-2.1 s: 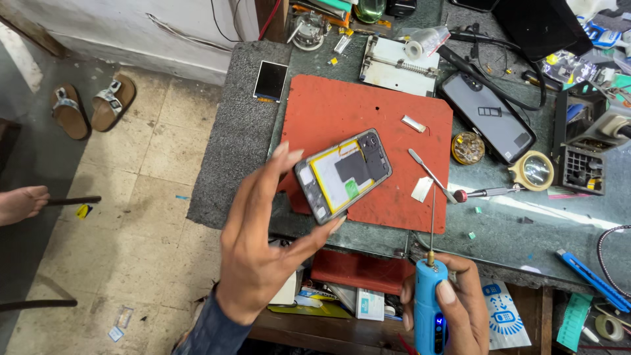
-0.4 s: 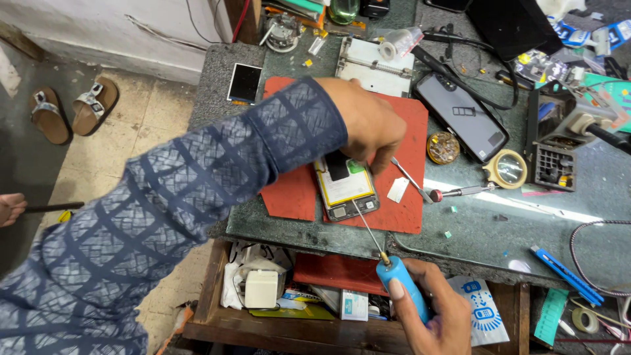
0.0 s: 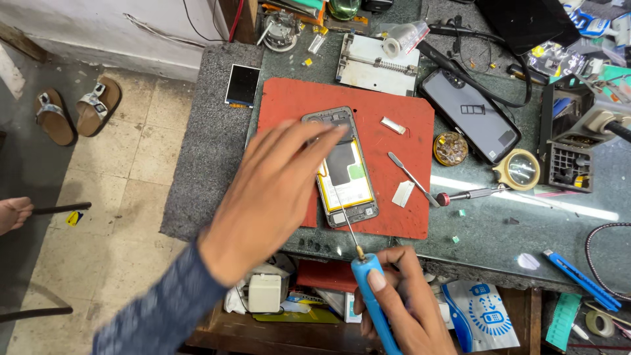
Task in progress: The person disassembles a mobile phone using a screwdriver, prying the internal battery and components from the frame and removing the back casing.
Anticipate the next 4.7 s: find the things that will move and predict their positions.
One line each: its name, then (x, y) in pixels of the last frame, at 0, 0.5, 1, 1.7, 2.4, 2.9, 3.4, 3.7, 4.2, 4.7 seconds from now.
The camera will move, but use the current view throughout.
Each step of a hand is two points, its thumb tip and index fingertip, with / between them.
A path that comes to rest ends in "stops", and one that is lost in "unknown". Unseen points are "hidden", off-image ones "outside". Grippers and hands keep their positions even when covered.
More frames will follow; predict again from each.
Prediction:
blue electric screwdriver tool: (377, 300) (369, 280) (369, 275) (363, 274) (365, 275) (366, 275) (366, 271) (368, 268) (373, 272) (367, 280)
left hand: (307, 173)/(337, 129) (325, 240)/(328, 187) (326, 234)/(328, 189) (327, 237)/(328, 191) (328, 235)/(329, 191) (329, 234)/(332, 191) (328, 232)/(329, 193) (329, 233)/(330, 192) stops
right hand: (373, 266)/(372, 260) (359, 250)/(366, 249) (359, 245)/(368, 253) (356, 250)/(368, 246) (357, 252)/(362, 248) (356, 246)/(367, 255) (354, 246)/(358, 249) (354, 239)/(355, 241) (363, 241)/(355, 244) (373, 298)/(365, 237)

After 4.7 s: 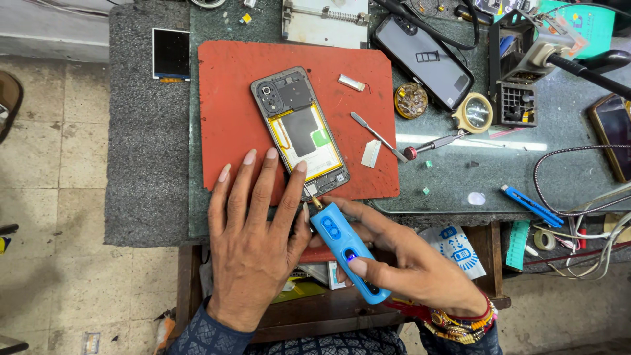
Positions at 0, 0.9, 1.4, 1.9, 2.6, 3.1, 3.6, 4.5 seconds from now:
right hand: (356, 267)/(339, 206) (338, 236)/(331, 212) (341, 228)/(340, 209) (342, 232)/(343, 213) (338, 229)/(340, 215) (335, 233)/(341, 217) (330, 233)/(340, 221) (327, 237)/(334, 215)

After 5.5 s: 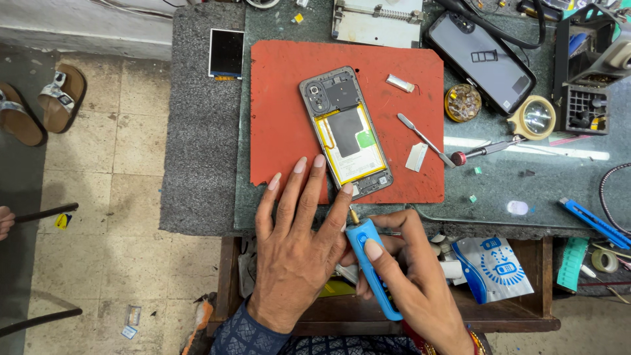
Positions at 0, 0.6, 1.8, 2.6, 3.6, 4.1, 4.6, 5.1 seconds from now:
blue electric screwdriver tool: (374, 265) (375, 265) (377, 271) (385, 286) (397, 306) (399, 310) (390, 303) (385, 296)
left hand: (345, 226)/(351, 183) (344, 227)/(351, 183) (349, 226)/(351, 186) (346, 229)/(351, 188) (342, 216)/(324, 188) (340, 215)/(324, 188) (340, 216)/(324, 191) (332, 220)/(310, 194)
right hand: (373, 245)/(370, 229) (376, 247)/(373, 228) (374, 253)/(371, 237) (381, 268)/(378, 248) (388, 290)/(386, 265) (390, 291)/(388, 268) (384, 289)/(385, 264) (384, 287)/(383, 256)

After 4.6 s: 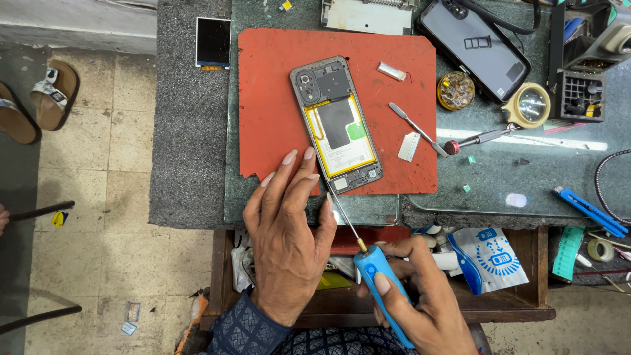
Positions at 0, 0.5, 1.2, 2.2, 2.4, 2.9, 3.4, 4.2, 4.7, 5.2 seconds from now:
blue electric screwdriver tool: (384, 292) (378, 285) (337, 307) (365, 243) (365, 241) (367, 240) (370, 247) (366, 250) (367, 261) (367, 273)
left hand: (333, 206)/(316, 180) (324, 209)/(302, 181) (166, 221)/(168, 227) (137, 224)/(117, 220) (140, 221)/(123, 216) (144, 220)/(130, 215) (146, 218)/(132, 211) (151, 221)/(136, 211) (153, 219)/(136, 208) (169, 238)/(160, 225)
right hand: (377, 278)/(378, 254) (377, 276)/(376, 245) (318, 315)/(326, 278) (357, 220)/(357, 201) (354, 215)/(358, 204) (358, 219)/(360, 202) (362, 228)/(368, 212) (357, 232)/(361, 214) (352, 238)/(358, 217) (354, 276)/(360, 245)

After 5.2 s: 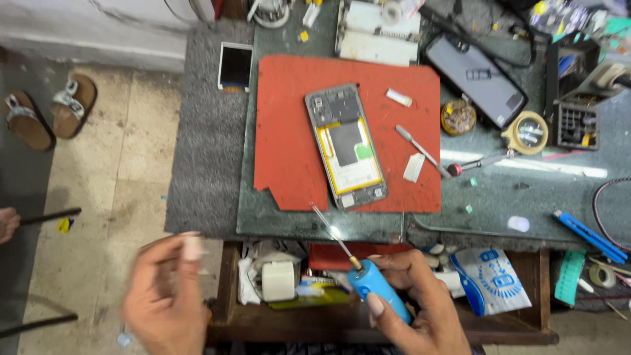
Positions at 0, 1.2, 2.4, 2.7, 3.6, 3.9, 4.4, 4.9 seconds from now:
blue electric screwdriver tool: (380, 295) (457, 290) (368, 270) (365, 268) (347, 290) (343, 295) (362, 282) (371, 266)
left hand: (191, 253)/(184, 240) (354, 206)/(299, 155) (328, 248)/(304, 194) (325, 245)/(314, 199) (321, 243)/(312, 199) (314, 240)/(310, 201) (306, 242)/(311, 202) (306, 245)/(314, 204)
right hand: (367, 297)/(372, 266) (452, 289)/(465, 259) (357, 272)/(365, 238) (357, 268)/(364, 233) (346, 263)/(336, 255) (348, 267)/(336, 259) (350, 261)/(351, 249) (355, 262)/(361, 245)

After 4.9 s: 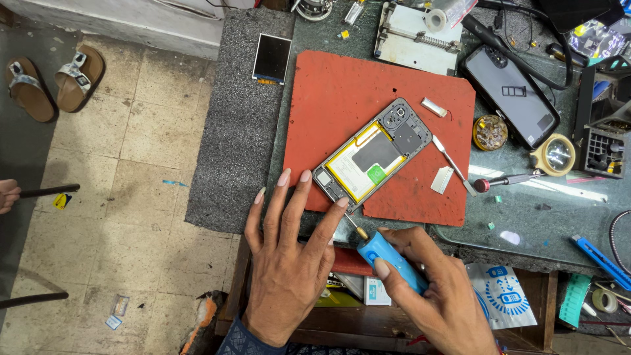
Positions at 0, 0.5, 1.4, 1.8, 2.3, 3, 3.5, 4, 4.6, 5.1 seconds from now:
blue electric screwdriver tool: (392, 266) (396, 266) (403, 269) (410, 271) (406, 272) (395, 271) (393, 267) (384, 262) stops
right hand: (377, 262)/(381, 243) (382, 266)/(388, 240) (394, 274)/(394, 243) (400, 280)/(401, 249) (391, 277)/(393, 252) (389, 276)/(390, 247) (382, 274)/(387, 246) (367, 264)/(375, 236) (373, 270)/(381, 242) (372, 270)/(380, 241)

